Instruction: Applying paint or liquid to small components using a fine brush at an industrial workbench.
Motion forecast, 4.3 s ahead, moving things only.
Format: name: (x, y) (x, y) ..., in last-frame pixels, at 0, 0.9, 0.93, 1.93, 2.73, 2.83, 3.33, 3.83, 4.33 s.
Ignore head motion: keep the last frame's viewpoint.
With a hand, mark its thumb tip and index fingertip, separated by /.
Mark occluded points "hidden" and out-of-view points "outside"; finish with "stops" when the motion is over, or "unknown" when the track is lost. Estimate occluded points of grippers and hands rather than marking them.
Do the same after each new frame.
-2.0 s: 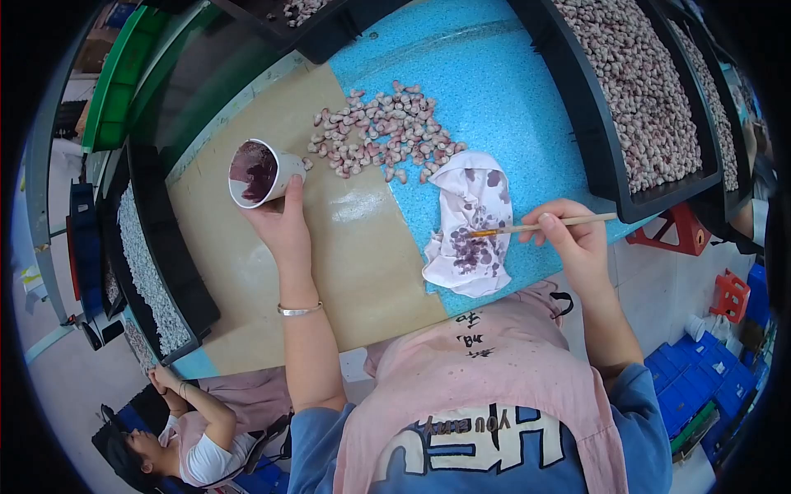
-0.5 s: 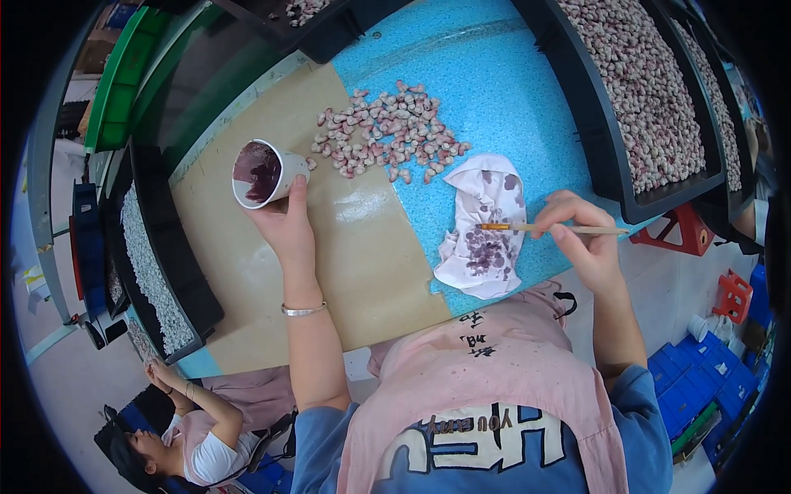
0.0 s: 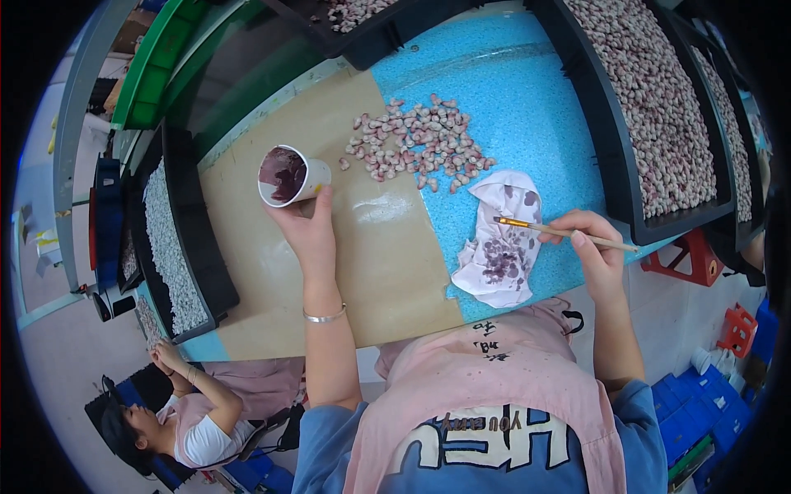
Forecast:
fine wooden paintbrush: (565, 233) (560, 251) (560, 250) (573, 247) (555, 276) (558, 271) (565, 269) (561, 280) (567, 270)
small pink-white component: hidden hidden hidden (436, 236) (470, 270) stops
left hand: (326, 188)/(278, 174) (411, 198)/(410, 181) (410, 200)/(409, 184) (436, 247)/(431, 226) (463, 284)/(466, 256) stops
right hand: (572, 233)/(556, 228) (553, 247)/(551, 252) (553, 248)/(551, 253) (565, 243)/(556, 243) (557, 278)/(548, 273) (563, 271)/(553, 267) (568, 270)/(561, 264) (564, 280)/(554, 275) (570, 271)/(561, 268)

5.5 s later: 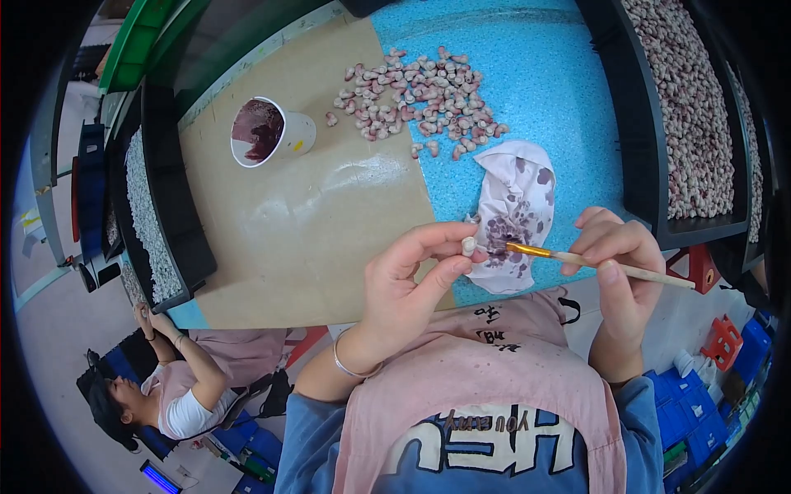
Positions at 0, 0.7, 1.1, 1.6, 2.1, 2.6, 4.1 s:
fine wooden paintbrush: (597, 263) (612, 244) (601, 239) (594, 243) (573, 265) (580, 262) (584, 272)
small pink-white component: (415, 149) (415, 149) (415, 149) (445, 186) (473, 239) (472, 240) (479, 244)
left hand: (462, 261)/(466, 228) (469, 156)/(473, 147) (408, 143)/(404, 125) (443, 201)/(438, 180) (473, 251)/(471, 227) (476, 252)/(468, 227) (483, 257)/(473, 228)
right hand: (601, 265)/(593, 257) (627, 241)/(613, 239) (609, 234)/(599, 235) (602, 236)/(590, 237) (576, 270)/(567, 260) (580, 266)/(573, 258) (582, 273)/(577, 263)

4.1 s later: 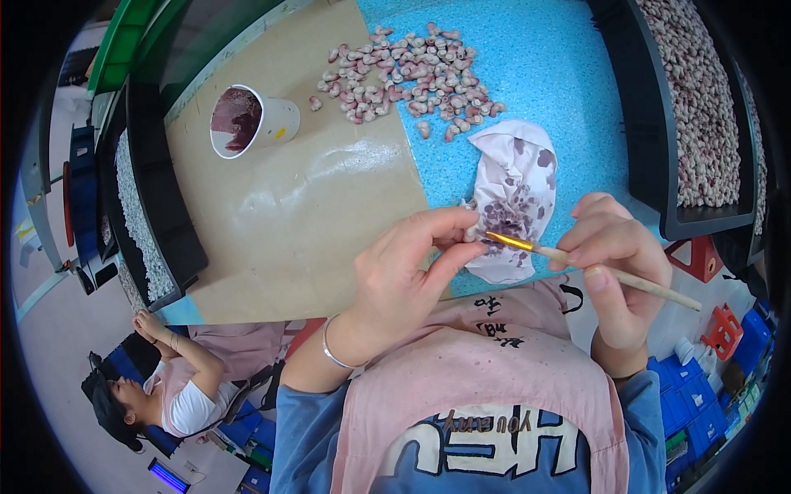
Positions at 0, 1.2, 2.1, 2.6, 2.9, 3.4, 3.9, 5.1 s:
fine wooden paintbrush: (590, 266) (603, 229) (605, 255) (600, 256) (598, 266) (612, 244) (598, 254) (613, 232)
small pink-white component: (424, 130) (422, 124) (487, 228) (489, 232) (488, 233) (487, 229) (488, 225) hidden
left hand: (478, 247)/(467, 215) (418, 134)/(412, 121) (477, 245)/(480, 212) (474, 248)/(480, 213) (475, 249)/(480, 212) (481, 247)/(479, 214) (479, 245)/(480, 206) (456, 143)/(448, 125)
right hand: (587, 267)/(582, 256) (603, 238)/(588, 226) (616, 254)/(600, 245) (603, 261)/(592, 250) (604, 267)/(593, 256) (608, 252)/(598, 240) (602, 257)/(591, 247) (617, 224)/(602, 222)

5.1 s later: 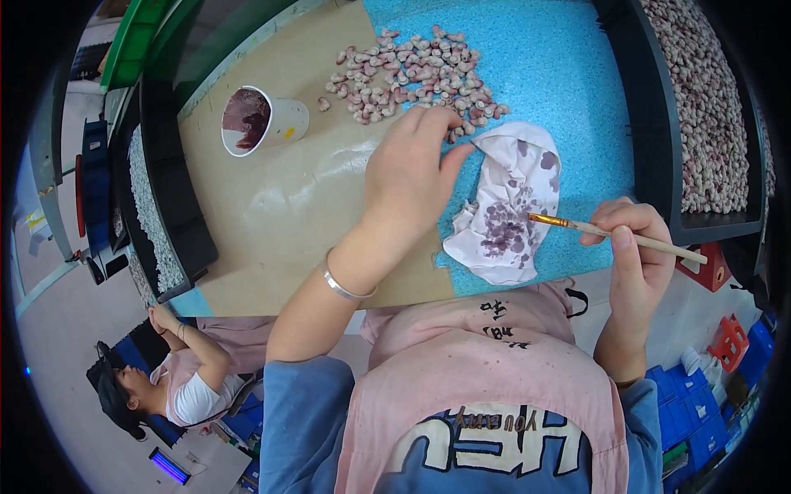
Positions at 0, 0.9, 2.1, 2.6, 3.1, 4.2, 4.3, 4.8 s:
fine wooden paintbrush: (614, 236) (609, 251) (598, 269) (601, 259) (616, 246) (607, 239) (609, 240) (605, 250)
small pink-white component: (452, 135) (486, 225) (489, 225) (485, 214) hidden hidden hidden hidden
small pink-white component: hidden hidden hidden hidden hidden (447, 179) (468, 197) (486, 218)
left hand: (461, 145)/(453, 128) (470, 226)/(487, 207) (474, 225)/(494, 191) (469, 214)/(492, 198) (386, 24)/(396, 7) (439, 191)/(441, 163) (456, 208)/(463, 179) (482, 237)/(483, 204)
right hand: (618, 228)/(604, 226) (620, 244)/(603, 236) (599, 267)/(590, 259) (586, 256)/(582, 248) (619, 237)/(604, 233) (607, 231)/(593, 225) (610, 233)/(595, 225) (602, 243)/(593, 237)

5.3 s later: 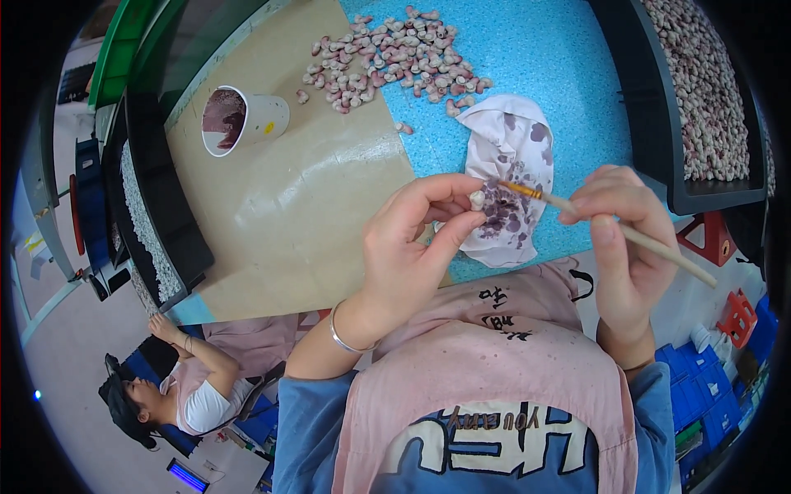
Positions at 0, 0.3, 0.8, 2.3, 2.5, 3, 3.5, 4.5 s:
fine wooden paintbrush: (602, 222) (599, 233) (612, 219) (601, 230) (607, 224) (597, 241) (613, 224) (615, 219)
small pink-white component: (404, 127) (404, 127) (404, 127) (475, 203) (475, 202) (473, 201) (473, 192) hidden
left hand: (474, 220)/(471, 185) (476, 222)/(471, 186) (469, 203)/(466, 174) (473, 222)/(474, 188) (473, 222)/(475, 188) (470, 223)/(465, 188) (472, 209)/(467, 179) (445, 133)/(452, 117)
right hand: (590, 229)/(581, 220) (587, 235)/(580, 230) (605, 216)/(592, 209) (589, 228)/(576, 220) (599, 214)/(589, 212) (584, 238)/(576, 232) (603, 218)/(593, 214) (610, 211)/(597, 208)

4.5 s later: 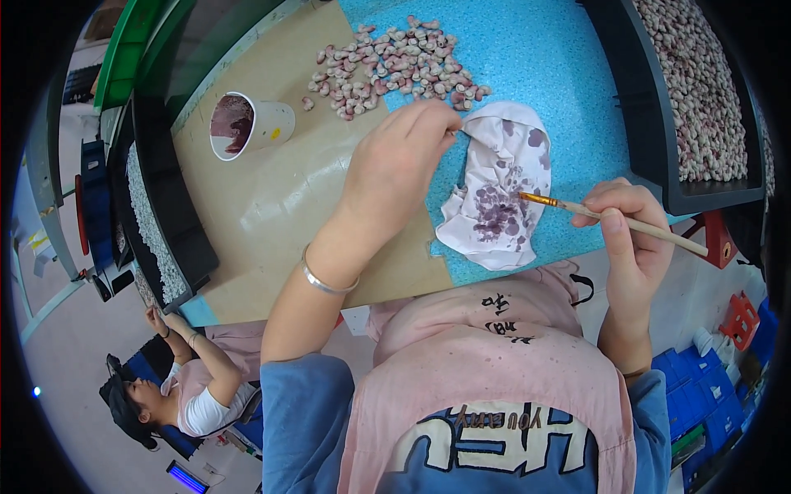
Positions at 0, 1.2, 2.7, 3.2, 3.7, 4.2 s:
fine wooden paintbrush: (611, 220) (598, 245) (622, 219) (613, 215) (604, 203) (595, 206)
small pink-white component: (455, 123) (486, 203) hidden hidden hidden hidden
left hand: (447, 140)/(454, 124) (487, 221)/(478, 191) (429, 108)/(430, 92) (443, 144)/(440, 130) (429, 159)/(429, 146) (423, 199)/(430, 170)
right hand: (606, 212)/(593, 209) (594, 239)/(587, 232) (617, 211)/(606, 207) (605, 206)/(595, 206) (599, 197)/(589, 197) (597, 190)/(579, 188)

